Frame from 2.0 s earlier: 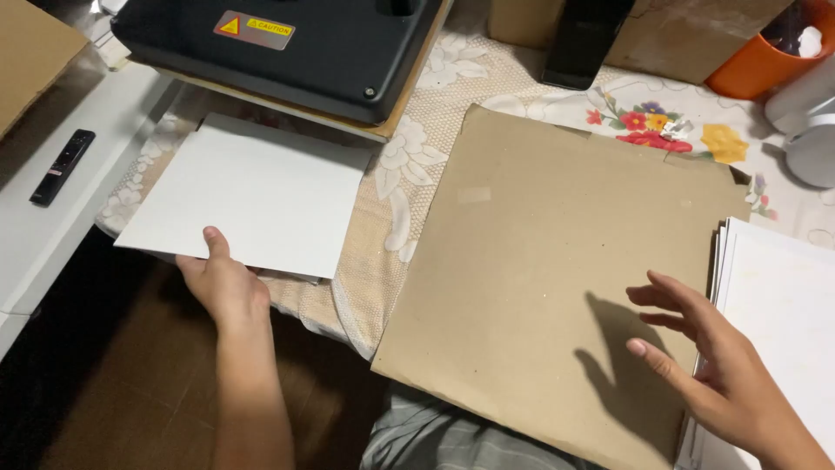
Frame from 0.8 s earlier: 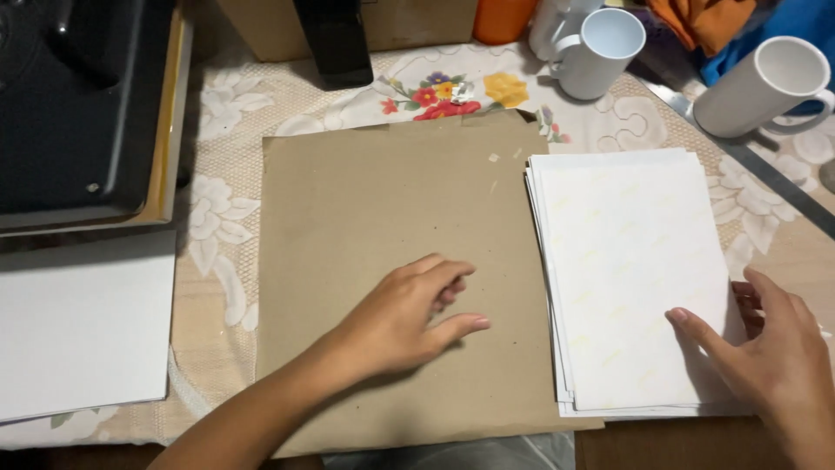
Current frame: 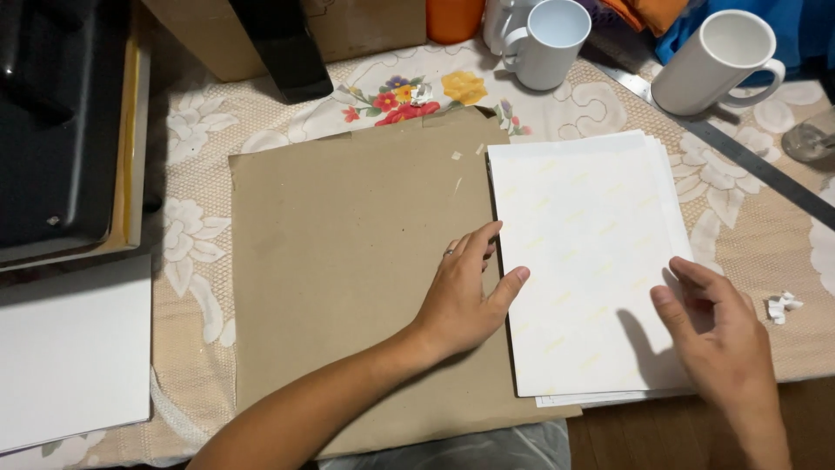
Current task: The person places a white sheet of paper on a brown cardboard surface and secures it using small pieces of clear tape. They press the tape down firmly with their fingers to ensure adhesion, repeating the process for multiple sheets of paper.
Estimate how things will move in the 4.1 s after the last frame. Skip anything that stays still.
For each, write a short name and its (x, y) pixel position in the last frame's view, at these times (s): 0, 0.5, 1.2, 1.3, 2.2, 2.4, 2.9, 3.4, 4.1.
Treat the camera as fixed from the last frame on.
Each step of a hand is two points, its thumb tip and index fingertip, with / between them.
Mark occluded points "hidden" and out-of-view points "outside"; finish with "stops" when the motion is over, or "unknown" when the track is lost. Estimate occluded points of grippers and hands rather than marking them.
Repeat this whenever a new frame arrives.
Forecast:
white sheet with faint yellow watermarks: (587, 268) (562, 268) (512, 269) (478, 266) (371, 299) (380, 277) (404, 292) (403, 298) (405, 291)
left hand: (522, 273)/(500, 227) (495, 259)/(473, 218) (456, 237)/(442, 209) (418, 234)/(409, 207) (302, 274)/(312, 251) (304, 258)/(321, 232) (330, 264)/(335, 250) (319, 219)/(314, 213) (325, 207)/(324, 215)
right hand: (661, 294)/(675, 267) (664, 294)/(673, 259) (636, 314)/(646, 261) (628, 323)/(641, 269) (567, 381)/(590, 294) (512, 329)/(520, 239) (394, 211)/(380, 158) (360, 273)/(360, 229) (358, 264)/(354, 223)

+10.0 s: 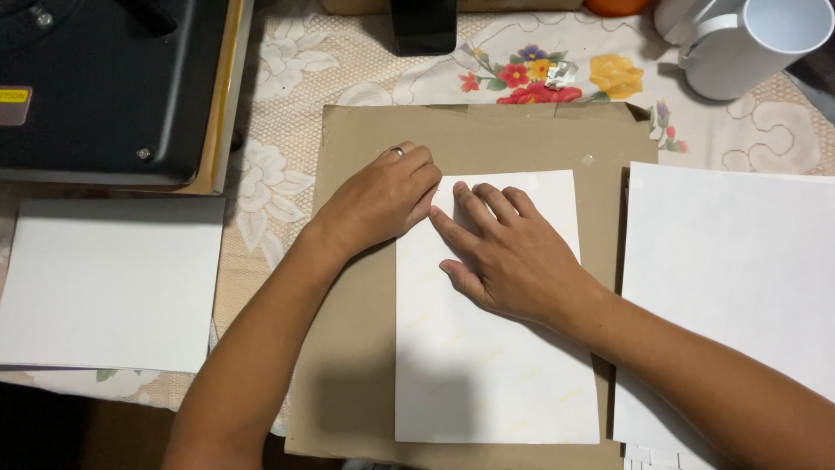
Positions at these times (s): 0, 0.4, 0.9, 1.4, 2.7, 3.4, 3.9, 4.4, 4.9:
white sheet with faint yellow watermarks: (492, 304) (492, 304) (492, 304) (492, 304) (492, 304) (492, 304) (492, 308) (485, 318) (470, 322)
left hand: (435, 187)/(432, 187) (428, 176)/(426, 182) (437, 183)/(432, 189) (435, 170)/(433, 179) (420, 205)/(420, 207) (423, 202)/(430, 202) (432, 228)/(427, 172) (462, 249)/(463, 176) (497, 196)/(494, 201)
right hand: (443, 266)/(433, 217) (444, 266)/(432, 217) (444, 265)/(432, 216) (443, 264)/(431, 215) (444, 265)/(433, 217) (445, 267)/(437, 214) (538, 227)/(560, 168) (551, 218)/(558, 188) (536, 225)/(528, 210)

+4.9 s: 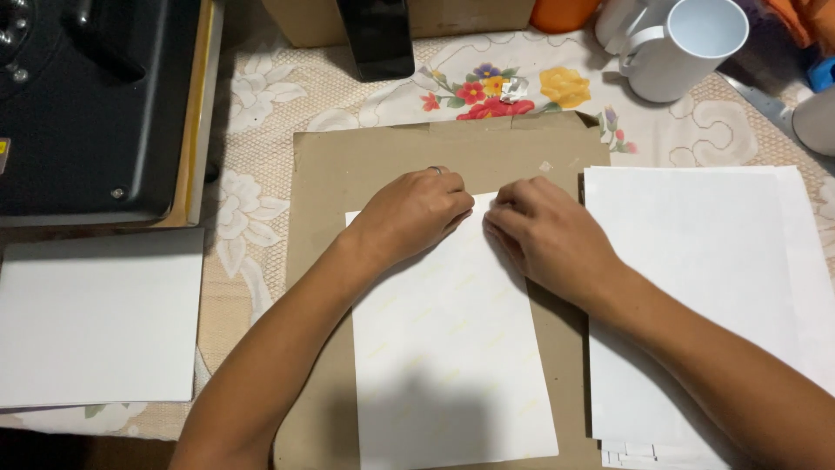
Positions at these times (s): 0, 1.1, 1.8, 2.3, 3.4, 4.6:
right hand: (499, 230)/(490, 217) (488, 261)/(473, 237) stops

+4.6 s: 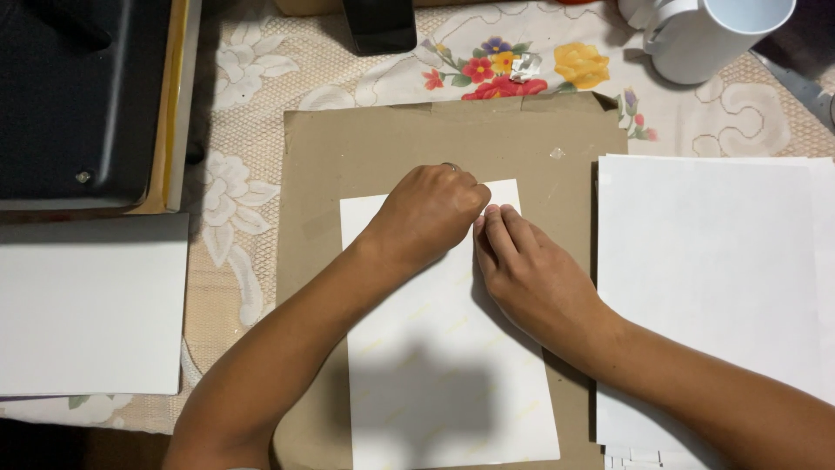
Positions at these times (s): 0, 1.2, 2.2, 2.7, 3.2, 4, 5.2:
left hand: (467, 188)/(464, 211) (474, 190)/(467, 213) (476, 189)/(465, 206) (473, 192)/(465, 210) (473, 185)/(467, 200) (466, 193)/(469, 201) (482, 187)/(477, 195)

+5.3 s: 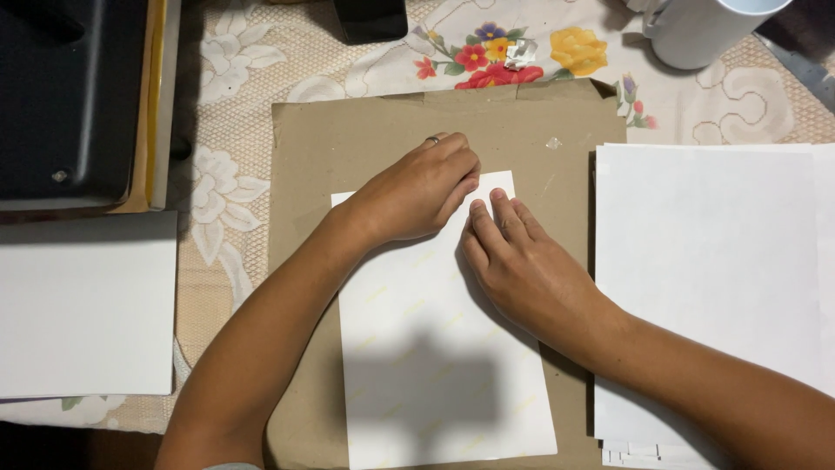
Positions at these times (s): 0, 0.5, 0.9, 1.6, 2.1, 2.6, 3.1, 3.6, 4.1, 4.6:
white sheet with faint yellow watermarks: (437, 316) (437, 316) (437, 316) (437, 316) (437, 316) (437, 316) (437, 316) (437, 316) (366, 277) (449, 311)
left hand: (474, 177)/(468, 188) (472, 170)/(465, 186) (470, 170)/(466, 183) (470, 168)/(467, 180) (464, 175)/(457, 183) (470, 168)/(462, 177) (397, 273)/(392, 224) outside/(404, 387) outside/(331, 406) (427, 443)/(408, 385)
right hand: (489, 253)/(470, 230) (486, 255)/(471, 230) (488, 254)/(471, 230) (486, 254)/(472, 230) (488, 254)/(472, 231) (490, 255)/(471, 231) (528, 233)/(502, 204) (575, 414)/(557, 334) outside/(458, 391) (520, 220)/(537, 146)

